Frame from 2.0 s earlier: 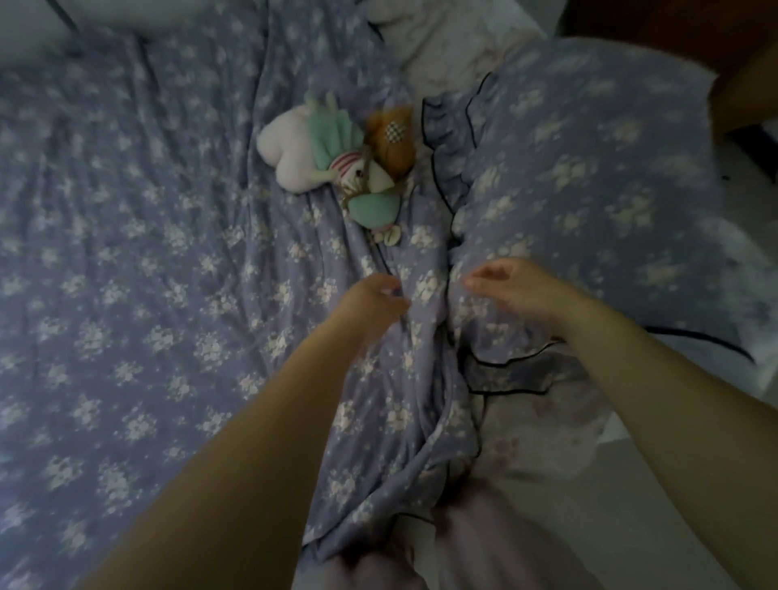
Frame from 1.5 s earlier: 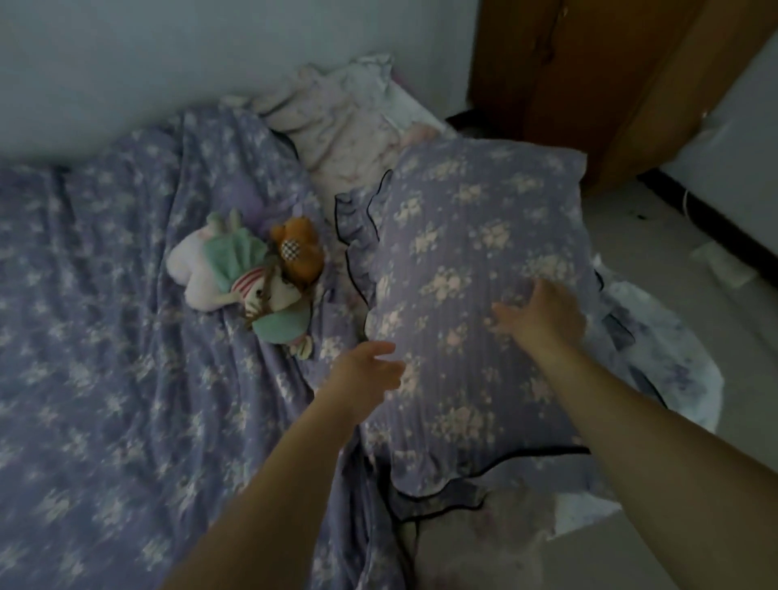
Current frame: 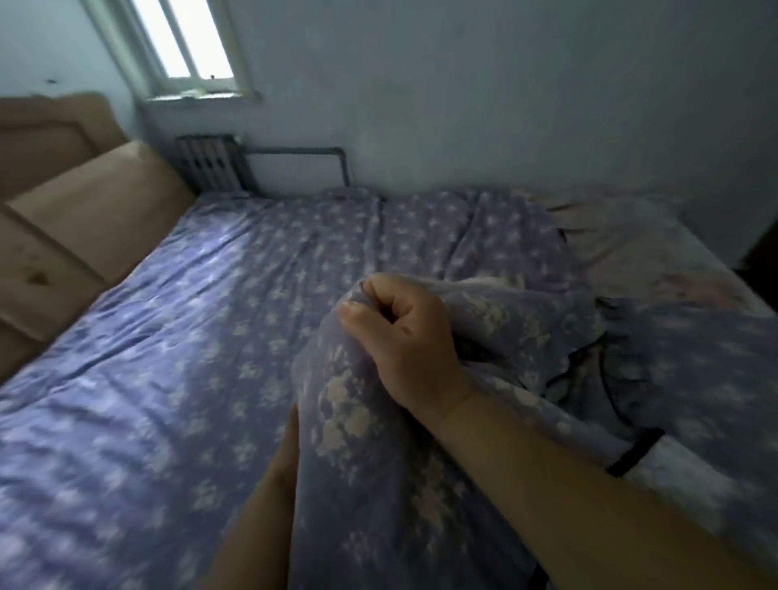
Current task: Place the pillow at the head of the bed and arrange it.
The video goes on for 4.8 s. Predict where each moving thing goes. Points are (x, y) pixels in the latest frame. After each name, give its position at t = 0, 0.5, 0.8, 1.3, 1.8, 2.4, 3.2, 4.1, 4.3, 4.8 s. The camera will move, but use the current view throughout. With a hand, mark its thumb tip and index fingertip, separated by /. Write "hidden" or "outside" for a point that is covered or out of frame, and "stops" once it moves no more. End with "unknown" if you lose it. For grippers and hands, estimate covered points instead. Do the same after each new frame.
purple floral ruffled pillow: (419, 450) (234, 426) (230, 456) stops
purple floral ruffled pillow: (699, 389) (699, 389) (699, 389) (699, 389) (699, 389) outside outside (287, 427) (281, 430) (281, 430)
right hand: (341, 300)/(387, 328) (200, 329)/(209, 327) (268, 369)/(269, 362) (491, 408)/(492, 415) (742, 477)/(763, 485) (751, 478)/(757, 493) (766, 303)/outside (271, 340)/(290, 345) (309, 369)/(327, 373) (481, 428)/(504, 437)

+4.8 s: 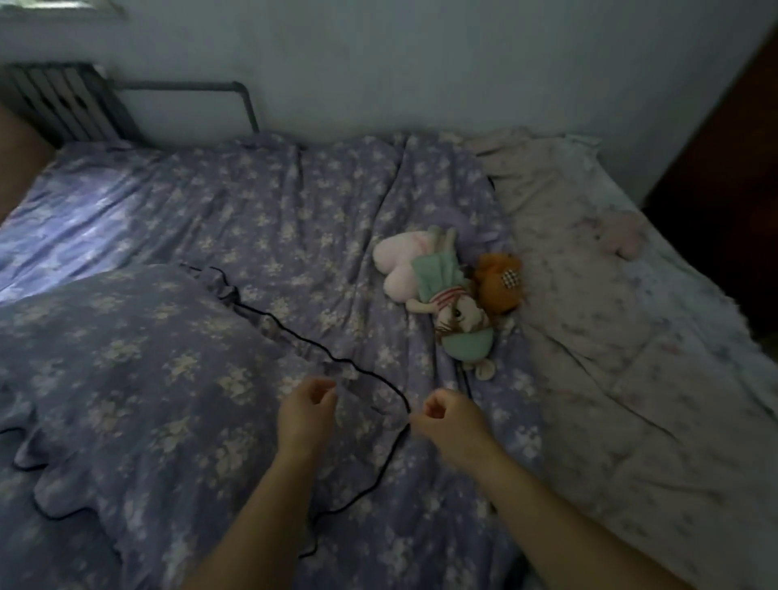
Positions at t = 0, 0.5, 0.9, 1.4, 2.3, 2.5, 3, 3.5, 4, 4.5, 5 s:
white sheet with purple flowers: (693, 286) (693, 286) (693, 286) (693, 286) (693, 286) (693, 286) outside (770, 406) outside outside outside
left hand: (332, 391)/(333, 385) (552, 427)/(550, 425) (660, 460)/(669, 454) (657, 505)/(666, 504) outside outside outside outside outside outside outside
right hand: (409, 411)/(432, 420) (662, 473)/(692, 491) (765, 511)/outside outside outside outside outside outside outside outside outside

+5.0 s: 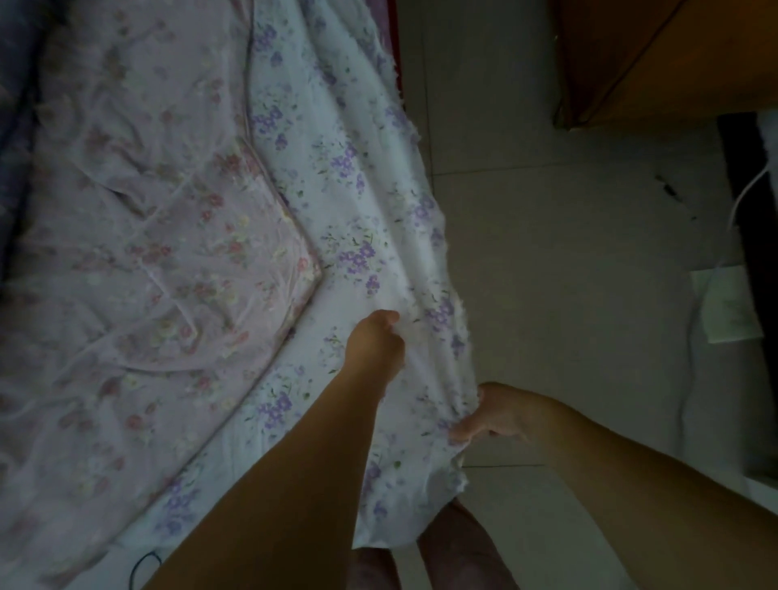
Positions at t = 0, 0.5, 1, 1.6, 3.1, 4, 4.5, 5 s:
white sheet with purple flowers: (371, 262) (369, 287) (357, 266) (330, 121) outside outside outside outside
left hand: (381, 329)/(396, 311) (386, 375)/(401, 356) (366, 362)/(376, 338) (396, 195)/(373, 183) outside outside outside outside
right hand: (461, 445)/(445, 424) (457, 486)/(474, 469) (445, 332)/(455, 344) (372, 73)/(391, 77) outside outside outside outside

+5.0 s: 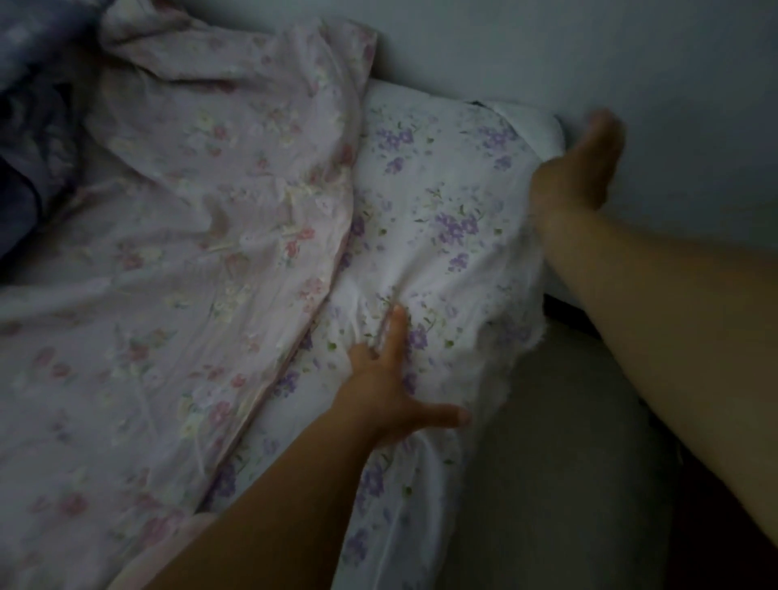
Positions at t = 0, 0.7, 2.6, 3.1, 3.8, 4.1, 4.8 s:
white sheet with purple flowers: (425, 280) (555, 265) stops
pink floral sheet: (182, 286) (182, 286) (131, 437) (166, 436) (217, 470) (199, 462) (190, 421)
small pink plush toy: (158, 550) outside hidden outside outside outside hidden
left hand: (467, 414)/(398, 299) outside/(207, 525) outside/(154, 565) (197, 589)/(215, 570) outside outside (411, 501)/(414, 485)
right hand: (561, 168)/(587, 116) (217, 468)/(210, 488) (248, 353)/(304, 357) (296, 376)/(320, 366) (489, 496)/(499, 482) (476, 518)/(494, 498) (468, 354)/(490, 347)

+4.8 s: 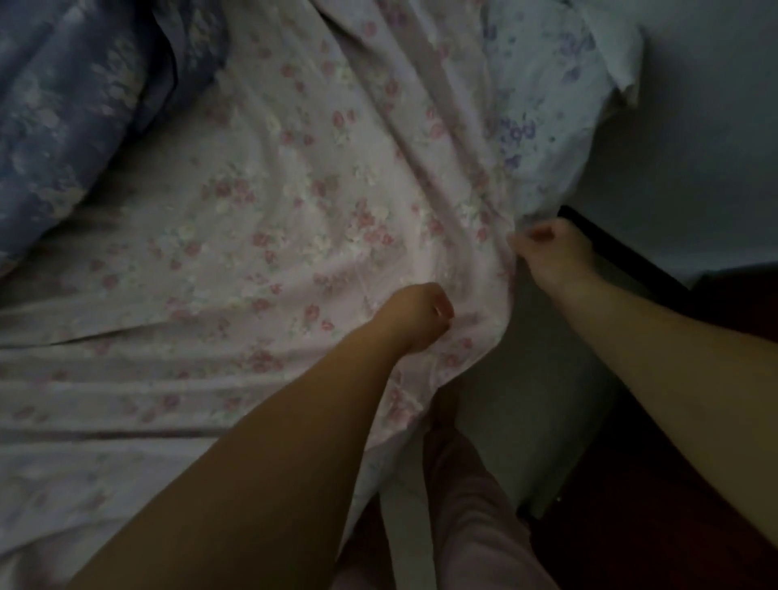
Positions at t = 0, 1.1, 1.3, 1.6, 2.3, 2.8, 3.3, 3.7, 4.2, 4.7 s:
pink floral sheet: (267, 268) (361, 104) (368, 98) (383, 79) (366, 94) (374, 89) (360, 114) (363, 110) (349, 187) (316, 240)
left hand: (446, 317)/(448, 311) (536, 124)/(512, 96) (531, 137)/(513, 122) (536, 42)/(531, 58) (536, 74)/(528, 69) (560, 100)/(533, 122) (530, 183)/(514, 150) (516, 159)/(508, 160) (520, 290)/(517, 282) (486, 356)/(495, 324)
right hand: (504, 232)/(520, 232) (639, 82)/(634, 89) outside/(605, 59) outside/(610, 19) outside/(538, 16) outside (598, 67)/(617, 41) (604, 113)/(601, 128) (513, 195)/(514, 207) (538, 256)/(560, 265)

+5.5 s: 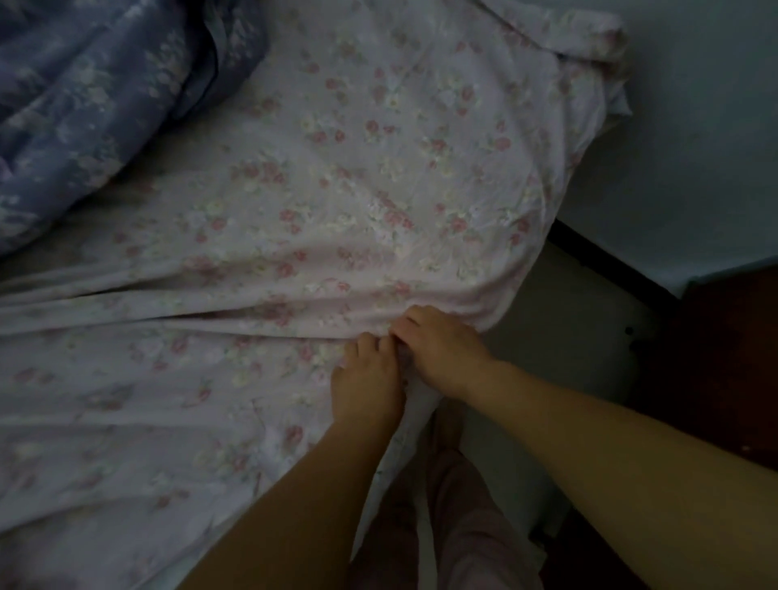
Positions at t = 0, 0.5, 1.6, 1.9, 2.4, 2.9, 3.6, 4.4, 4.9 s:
pink floral sheet: (292, 268) (296, 288) (156, 405) (112, 450) (25, 541) outside outside outside outside
left hand: (401, 372)/(386, 337) (395, 375)/(387, 377) (226, 544)/(239, 510) (156, 569)/(152, 552) outside outside outside outside outside
right hand: (399, 336)/(393, 328) (440, 378)/(417, 361) (291, 485)/(298, 470) (185, 552)/(167, 527) outside outside outside outside outside

